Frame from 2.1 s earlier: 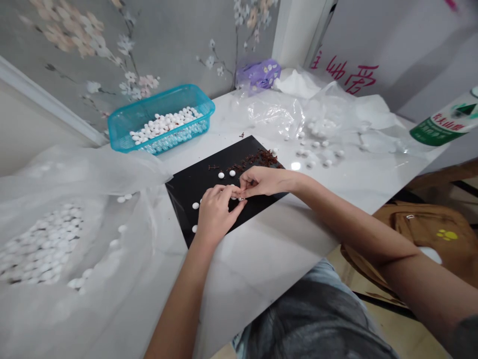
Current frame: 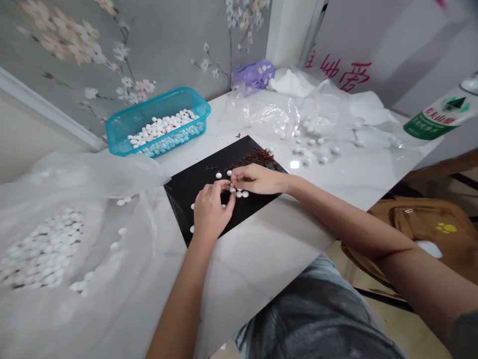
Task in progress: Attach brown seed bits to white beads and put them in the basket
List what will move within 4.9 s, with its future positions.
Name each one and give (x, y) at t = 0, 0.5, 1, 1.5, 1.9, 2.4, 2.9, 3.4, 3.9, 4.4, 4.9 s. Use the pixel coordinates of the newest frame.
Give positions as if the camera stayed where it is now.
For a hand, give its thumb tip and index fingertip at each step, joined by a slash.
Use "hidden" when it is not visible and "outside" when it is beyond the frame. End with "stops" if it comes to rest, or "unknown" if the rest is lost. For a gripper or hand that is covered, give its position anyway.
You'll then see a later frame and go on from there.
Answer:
left hand: (232, 193)/(230, 186) (234, 195)/(231, 186) (233, 195)/(231, 185) (234, 195)/(231, 186) (233, 194)/(231, 186) (232, 195)/(231, 186) (234, 194)/(231, 188) (234, 194)/(235, 194) (233, 194)/(232, 186) (227, 188)/(223, 180) (192, 194)/(196, 194)
right hand: (236, 186)/(238, 188) (240, 188)/(240, 190) (238, 189)/(240, 190) (238, 190)/(241, 189) (238, 189)/(239, 188) (238, 191)/(239, 188) (239, 192)/(235, 186) (240, 186)/(243, 176) (238, 181)/(237, 179) (245, 168)/(245, 168) (261, 169)/(256, 164)

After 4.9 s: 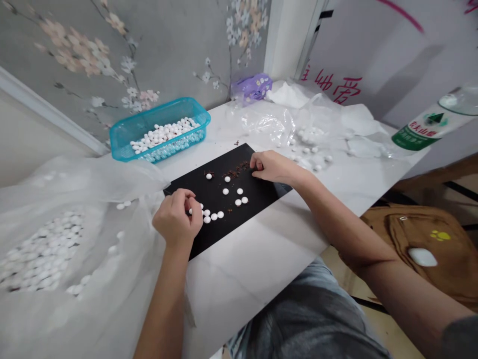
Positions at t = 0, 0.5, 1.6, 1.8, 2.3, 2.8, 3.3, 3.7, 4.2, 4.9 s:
left hand: (191, 199)/(195, 199) (210, 201)/(213, 200) (220, 195)/(219, 190) (220, 196)/(219, 190) (220, 196)/(219, 192) (222, 196)/(221, 190) (222, 196)/(221, 190) (224, 196)/(222, 195) stops
right hand: (258, 175)/(253, 171) (259, 169)/(256, 171) (230, 186)/(231, 184) (233, 184)/(229, 183) (232, 186)/(229, 184) (229, 187)/(223, 183) (225, 190)/(227, 189) (224, 187)/(223, 187) (227, 189)/(222, 190) (226, 196)/(222, 194)

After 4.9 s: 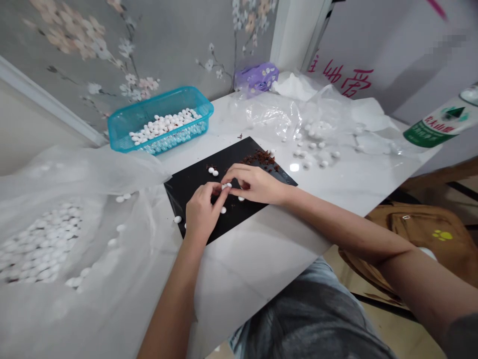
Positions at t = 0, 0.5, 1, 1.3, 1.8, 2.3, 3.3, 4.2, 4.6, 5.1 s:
white bead: (227, 185) (226, 186) (226, 187) (228, 185) (225, 179) (222, 172) (230, 173) hidden hidden hidden
left hand: (228, 190)/(222, 191) (227, 190)/(222, 191) (228, 191)/(222, 192) (228, 189)/(222, 189) (219, 189)/(216, 189) (225, 190)/(218, 188) (223, 190)/(223, 183) (222, 190)/(222, 181) (223, 189)/(221, 184) (224, 190)/(222, 186)
right hand: (229, 191)/(225, 188) (227, 191)/(223, 190) (227, 192)/(225, 192) (232, 192)/(225, 187) (216, 180)/(210, 178) (223, 174)/(218, 172) (250, 163)/(245, 164) (231, 175)/(227, 177) (231, 180)/(219, 168) (232, 181)/(220, 174)

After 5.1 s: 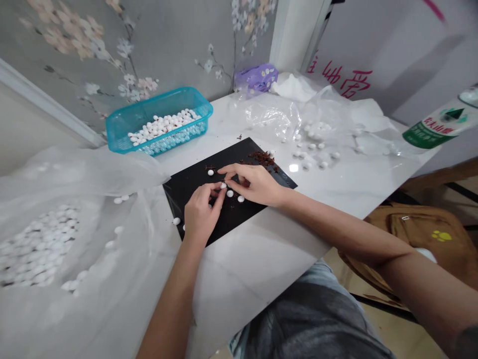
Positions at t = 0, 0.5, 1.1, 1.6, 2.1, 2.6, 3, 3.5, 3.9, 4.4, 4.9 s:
white bead: (223, 185) (224, 186) (224, 187) (224, 187) (225, 188) (226, 189) (225, 188) (196, 181) (198, 182) (214, 185) (222, 183)
left hand: (224, 191)/(221, 187) (225, 191)/(222, 189) (225, 192)/(218, 192) (226, 192)/(219, 195) (226, 193)/(221, 197) (227, 195)/(222, 199) (227, 193)/(220, 197) (198, 185)/(192, 173) (199, 184)/(197, 178) (215, 187)/(214, 182) (222, 189)/(219, 183)
right hand: (231, 182)/(220, 175) (229, 191)/(213, 176) (228, 190)/(214, 177) (227, 190)/(214, 180) (227, 190)/(216, 184) (231, 192)/(220, 189) (230, 191)/(219, 186) (217, 212)/(213, 206) (215, 222)/(210, 214) (221, 190)/(218, 187) (223, 186)/(223, 183)

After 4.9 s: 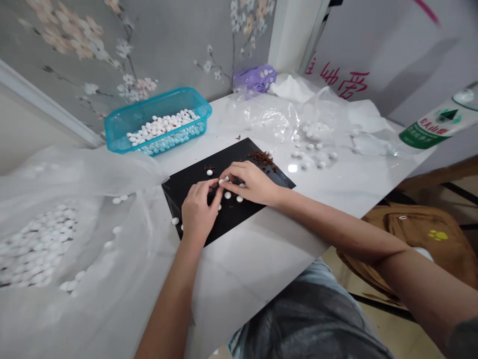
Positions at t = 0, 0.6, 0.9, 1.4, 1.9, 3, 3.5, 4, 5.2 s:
white bead: (221, 182) (221, 185) (221, 185) (220, 186) (223, 189) (221, 187) (221, 186) (223, 186) (205, 181)
left hand: (221, 189)/(218, 183) (221, 191)/(221, 185) (221, 191)/(220, 185) (220, 190)/(219, 184) (224, 193)/(218, 181) (221, 192)/(219, 184) (221, 191)/(219, 186) (223, 196)/(226, 191) (206, 187)/(202, 179)
right hand: (222, 186)/(222, 183) (246, 162)/(241, 162) (245, 162)/(241, 165) (234, 176)/(231, 176) (227, 181)/(224, 182) (224, 182)/(223, 184) (227, 181)/(228, 184) (225, 181)/(228, 185) (233, 173)/(230, 175)

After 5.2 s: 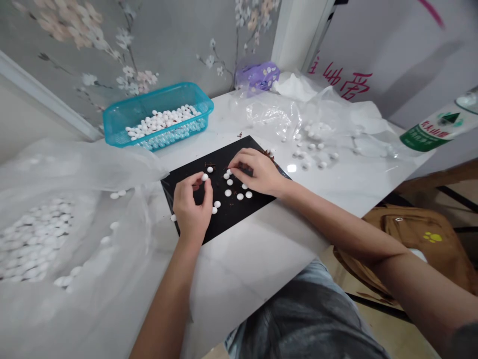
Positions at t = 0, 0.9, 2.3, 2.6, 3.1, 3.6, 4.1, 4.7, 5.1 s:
white bead: (205, 177) (210, 180) (219, 183) (218, 183) (218, 185) stops
left hand: (207, 184)/(203, 175) (212, 187)/(207, 180) (218, 191)/(219, 187) (219, 189)/(219, 185) (219, 189)/(216, 184) (221, 193)/(214, 181) stops
right hand: (234, 171)/(231, 172) (222, 170)/(221, 175) (222, 189)/(222, 181) (225, 185)/(221, 180) (224, 188)/(221, 183) (224, 189)/(220, 185) stops

